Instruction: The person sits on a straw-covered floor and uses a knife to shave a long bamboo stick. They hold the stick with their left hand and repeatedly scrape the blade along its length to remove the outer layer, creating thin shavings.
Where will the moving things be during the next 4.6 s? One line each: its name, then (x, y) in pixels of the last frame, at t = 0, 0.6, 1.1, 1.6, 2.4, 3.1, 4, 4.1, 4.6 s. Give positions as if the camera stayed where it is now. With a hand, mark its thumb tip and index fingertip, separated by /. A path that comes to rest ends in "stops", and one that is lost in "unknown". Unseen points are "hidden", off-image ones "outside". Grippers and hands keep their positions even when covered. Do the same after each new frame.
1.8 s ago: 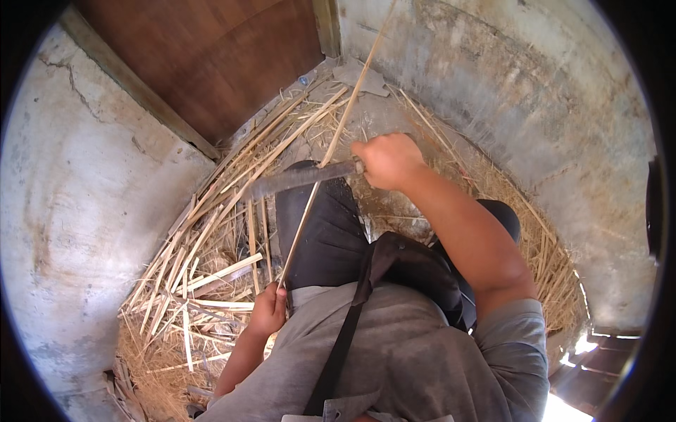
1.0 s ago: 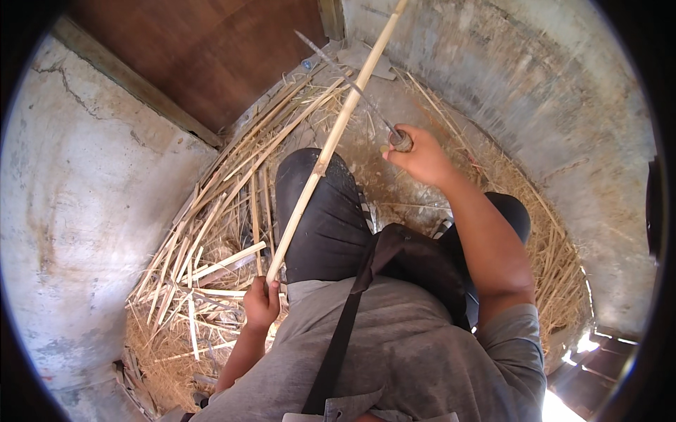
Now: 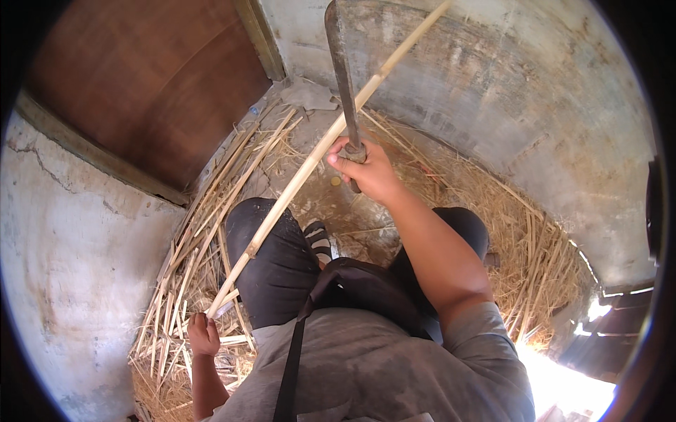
long bamboo strip: (314, 158) (327, 160) (329, 167) (321, 170) (314, 174) (311, 188) (310, 189) (307, 181) (310, 198)
long-bladed knife: (346, 97) (295, 125) (304, 138) (347, 141) (318, 177) (366, 150) (300, 206) (340, 165) (336, 185)
left hand: (210, 320)/(207, 319) (255, 263)/(240, 252) (245, 245)/(236, 249) (250, 235)/(246, 247) (243, 251)/(236, 263) (249, 246)/(239, 259) (244, 246)/(234, 258) (243, 243)/(235, 258) (241, 255)/(236, 271)
right hand: (328, 159)/(336, 157) (312, 190)/(310, 171) (349, 176)/(358, 167) (382, 180)/(384, 170) (360, 198)/(362, 187) (381, 178)/(384, 169) (347, 216)/(343, 198) (359, 192)/(361, 176) (366, 209)/(364, 192)

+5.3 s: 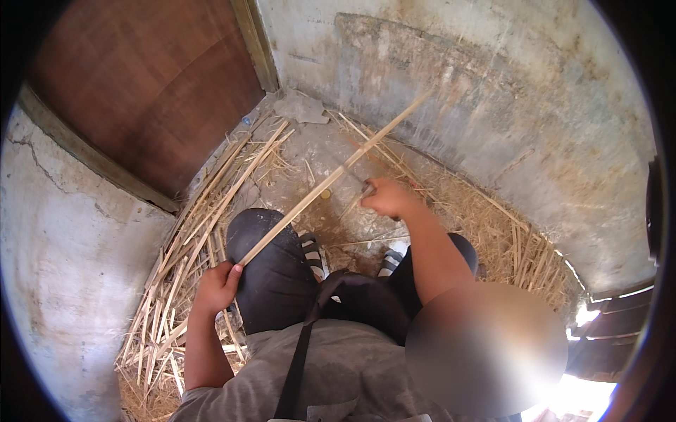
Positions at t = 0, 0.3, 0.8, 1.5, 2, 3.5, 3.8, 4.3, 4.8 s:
long-bladed knife: (350, 173) (332, 195) (330, 194) (365, 160) (353, 170) (302, 206) (378, 145) (348, 176) (310, 208)
right hand: (357, 209)/(363, 193) (350, 221)/(352, 203) (354, 219)/(356, 202) (370, 195)/(379, 182) (362, 202)/(371, 185) (349, 228)/(348, 205) (378, 187)/(387, 177) (359, 204)/(366, 188) (346, 228)/(348, 209)

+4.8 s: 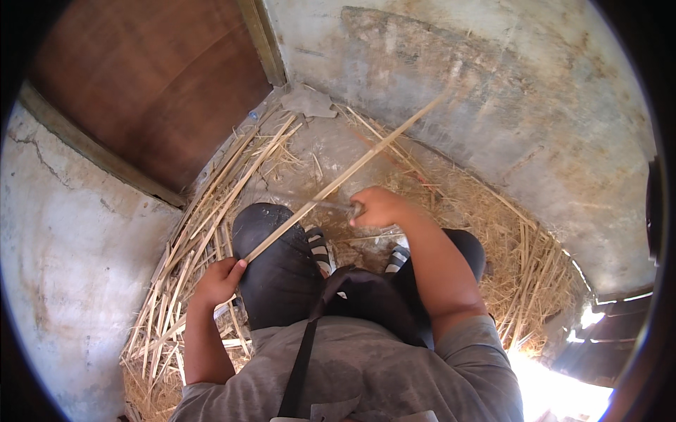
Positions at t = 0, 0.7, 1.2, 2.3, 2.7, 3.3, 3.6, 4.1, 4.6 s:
long-bladed knife: (318, 203) (360, 169) (306, 201) (322, 188) (352, 173) (368, 165) (302, 207) (313, 199) (349, 181)
right hand: (354, 223)/(356, 203) (370, 197)/(377, 182) (351, 221)/(352, 203) (359, 217)/(365, 200) (366, 203)/(373, 184) (376, 194)/(383, 180) (352, 229)/(351, 209) (351, 225)/(353, 208) (365, 208)/(369, 190)

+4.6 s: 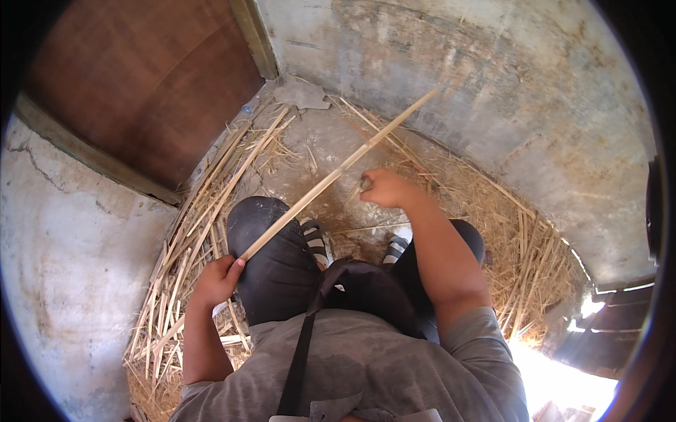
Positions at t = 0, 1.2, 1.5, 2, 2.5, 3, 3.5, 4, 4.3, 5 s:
long-bladed knife: (342, 172) (369, 147) (286, 205) (330, 176) (373, 145) (327, 170) (323, 177) (366, 148) (322, 179) (334, 167)
right hand: (359, 199)/(363, 180) (370, 182)/(380, 170) (337, 223)/(336, 202) (351, 201)/(355, 182) (371, 175)/(382, 169) (348, 197)/(356, 184) (344, 204)/(349, 182) (367, 178)/(377, 165) (347, 206)/(351, 187) (351, 194)/(357, 178)

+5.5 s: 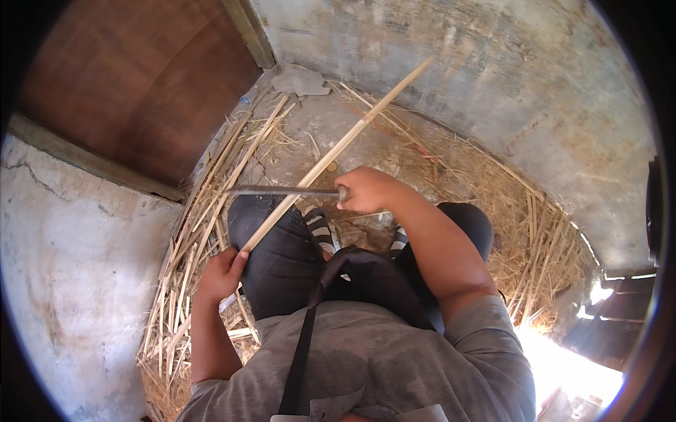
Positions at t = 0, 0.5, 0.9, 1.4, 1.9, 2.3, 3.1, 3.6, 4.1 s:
long-bladed knife: (289, 191) (300, 182) (368, 135) (344, 148) (286, 192) (348, 144) (324, 168) (340, 139) (345, 145)
right hand: (341, 209)/(341, 187) (344, 203)/(346, 186) (372, 167)/(380, 157) (359, 175)/(366, 159) (336, 212)/(336, 194) (364, 175)/(372, 155) (349, 195)/(350, 175) (364, 175)/(372, 159) (360, 174)/(368, 157)

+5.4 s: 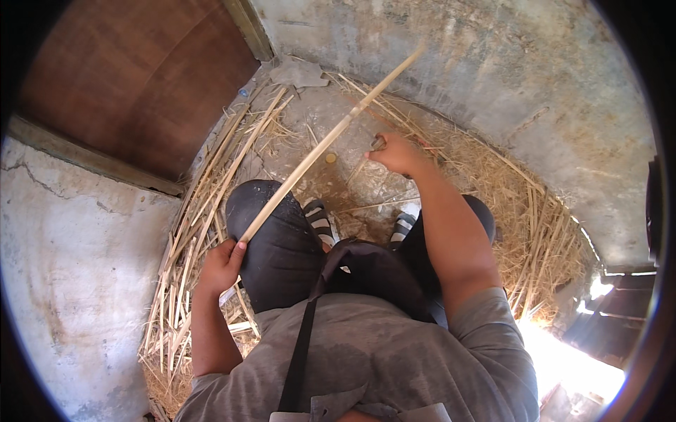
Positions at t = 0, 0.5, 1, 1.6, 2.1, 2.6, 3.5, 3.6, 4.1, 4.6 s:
long-bladed knife: (362, 122) (288, 176) (325, 153) (344, 136) (339, 129) (304, 162) (357, 128) (343, 137) (319, 141) (301, 157)
right hand: (366, 157)/(375, 143) (338, 196)/(338, 179) (348, 181)/(351, 161) (359, 166)/(366, 150) (359, 164)/(366, 151) (344, 185)/(346, 166) (364, 159)/(372, 144) (359, 166)/(365, 149) (352, 173)/(356, 156) (345, 186)/(346, 169)

